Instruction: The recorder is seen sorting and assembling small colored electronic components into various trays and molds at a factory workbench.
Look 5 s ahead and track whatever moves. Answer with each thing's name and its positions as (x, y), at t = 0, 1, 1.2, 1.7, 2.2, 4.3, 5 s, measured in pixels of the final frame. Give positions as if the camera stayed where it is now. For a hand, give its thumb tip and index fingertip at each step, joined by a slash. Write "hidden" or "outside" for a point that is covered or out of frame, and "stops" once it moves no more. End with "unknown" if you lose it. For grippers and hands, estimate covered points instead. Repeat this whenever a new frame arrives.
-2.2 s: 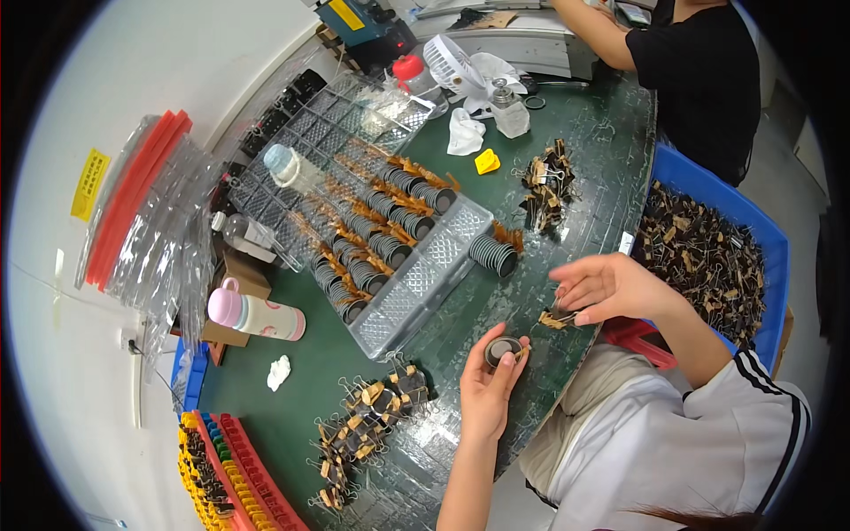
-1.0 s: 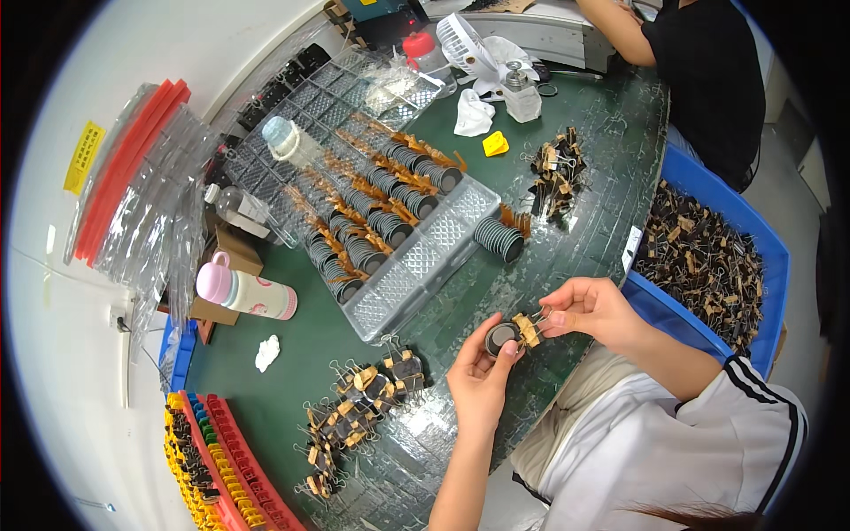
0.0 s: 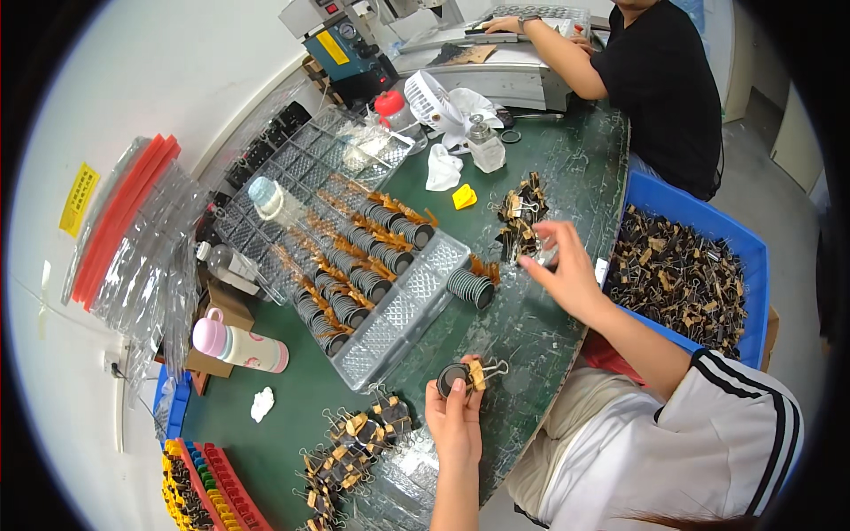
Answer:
round black disc component: (454, 380) (495, 383) (495, 383) (465, 380) (473, 378) (507, 375) (499, 347)
black binder clip with tan tape: (478, 374) (488, 405) (488, 402) (472, 404) (480, 404) (493, 391) hidden
black binder clip with tan tape: hidden (511, 353) (509, 363) (474, 361) (476, 356) (510, 355) (496, 335)
left hand: (458, 379)/(457, 369) (495, 382)/(487, 389) (492, 381)/(490, 386) (462, 379)/(468, 376) (469, 380)/(475, 373) (490, 373)/(490, 356) (468, 333)/(470, 329)
right hand: (525, 261)/(540, 230) (511, 375)/(495, 341) (511, 383)/(484, 342) (499, 384)/(483, 341) (497, 349)/(482, 338) (525, 342)/(518, 333) unknown

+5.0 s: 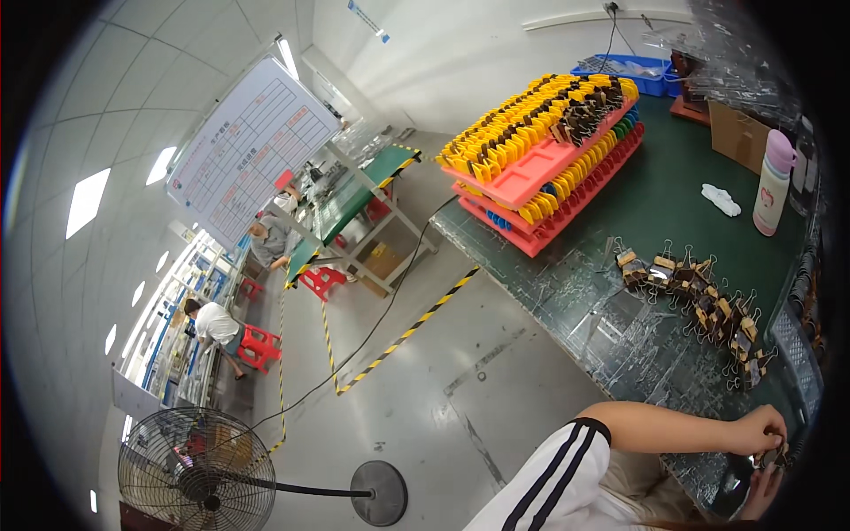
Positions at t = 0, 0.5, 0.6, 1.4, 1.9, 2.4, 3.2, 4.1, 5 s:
round black disc component: (760, 471) (770, 465) (769, 469) (748, 446) (765, 427) (758, 427) (758, 430) (758, 430) (763, 402)
black binder clip with tan tape: hidden hidden hidden (729, 455) (751, 437) (745, 437) (742, 440) (744, 439) (750, 409)
black binder clip with tan tape: (768, 468) (776, 460) hidden (763, 434) (776, 416) (770, 420) (769, 423) (769, 424) (773, 395)
left hand: (776, 441)/(776, 443) (763, 463)/(780, 443) (757, 475)/(781, 443) (753, 438)/(750, 445) (770, 424)/(765, 433) (763, 428)/(763, 431) (759, 440)/(761, 433) (760, 439)/(759, 437) (763, 421)/(766, 403)

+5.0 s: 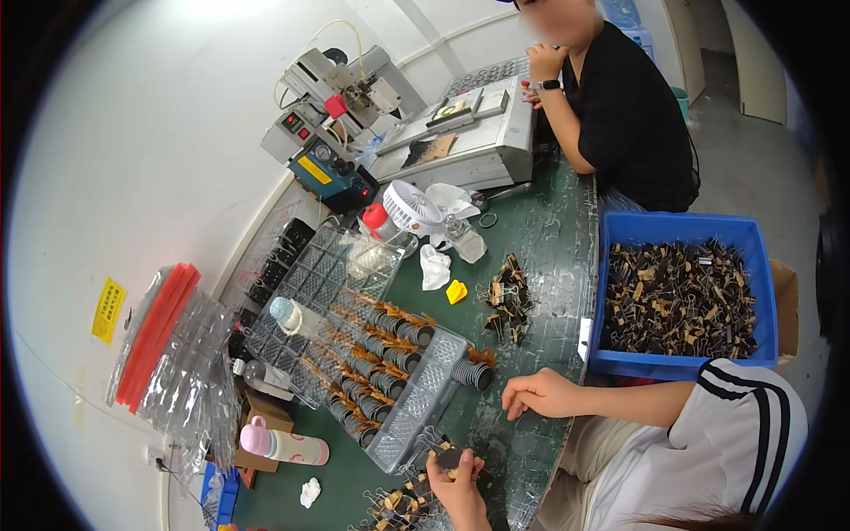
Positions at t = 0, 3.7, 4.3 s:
left hand: (464, 450)/(451, 450) (490, 408)/(445, 409) (484, 438)/(442, 435)
right hand: (520, 395)/(508, 404) (457, 386)/(438, 384) (467, 422)/(443, 416)

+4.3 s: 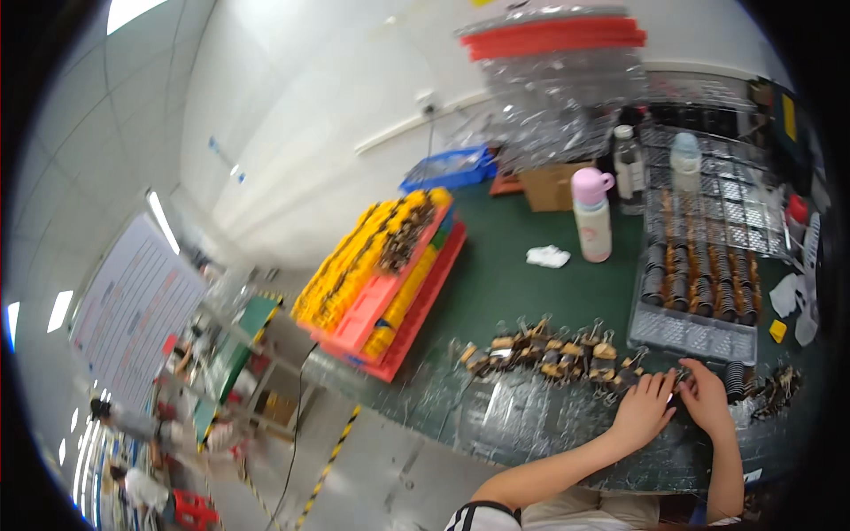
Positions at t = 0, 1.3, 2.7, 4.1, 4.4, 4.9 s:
left hand: (669, 409)/(670, 369) (449, 316)/(442, 308) (416, 322)/(404, 312) (341, 344)/(350, 348) (333, 331)/(342, 330) (327, 320)/(329, 321)
right hand: (684, 388)/(686, 362) (665, 382)/(668, 354) (660, 388)/(664, 359) (686, 393)/(688, 357) (695, 380)/(707, 335) (669, 363)/(669, 320)

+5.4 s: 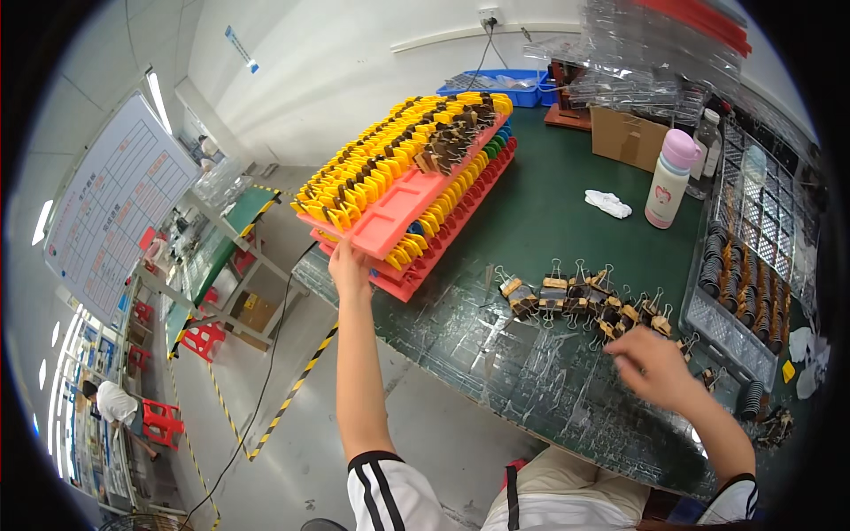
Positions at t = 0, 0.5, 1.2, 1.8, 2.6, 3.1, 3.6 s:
red tray of yellow clamps: (402, 169) (406, 163) (406, 163) (406, 163) (406, 163) (406, 163) (403, 148)
disc clamped with two binder clips: (519, 296) (519, 296) (519, 296) (524, 309) (417, 162) stops
disc clamped with two binder clips: (552, 295) (552, 295) (552, 295) (548, 297) (438, 186) (434, 167) (430, 149)
left hand: (346, 236)/(349, 234) (502, 334)/(476, 281) (508, 300)/(494, 268) (513, 312)/(520, 288) (412, 170)/(414, 151) (319, 245)/(313, 244) (321, 240)/(332, 241)
right hand: (624, 366)/(616, 348) (558, 440)/(551, 416) (614, 376)/(620, 330) (559, 295)/(537, 275) (451, 193)/(452, 185) (421, 193)/(417, 169) (423, 132)/(430, 117)

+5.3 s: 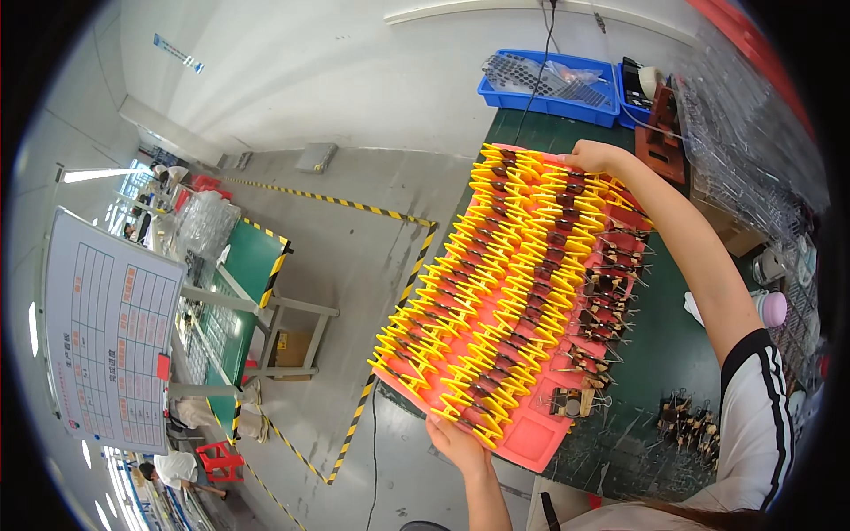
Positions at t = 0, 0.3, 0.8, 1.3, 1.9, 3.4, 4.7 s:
red tray of yellow clamps: (515, 303) (522, 298) (558, 287) (568, 303) (576, 390) stops
disc clamped with two binder clips: (572, 401) (571, 401) (577, 409) (529, 423) (497, 448) (500, 437) (498, 415)
disc clamped with two binder clips: (588, 362) (590, 365) (595, 377) (563, 402) (529, 457) hidden hidden
left hand: (431, 414)/(440, 400) (426, 408)/(436, 393) (418, 391)/(421, 372) (412, 338)/(426, 326) (469, 341)/(479, 343) (483, 340)/(490, 346) (498, 316)/(502, 322)
right hand: (554, 160)/(578, 171) (559, 160)/(581, 172) (601, 168)/(618, 178) (669, 200)/(684, 228) (700, 393)/(698, 412) (660, 431)/(649, 446) (638, 459)/(624, 468)

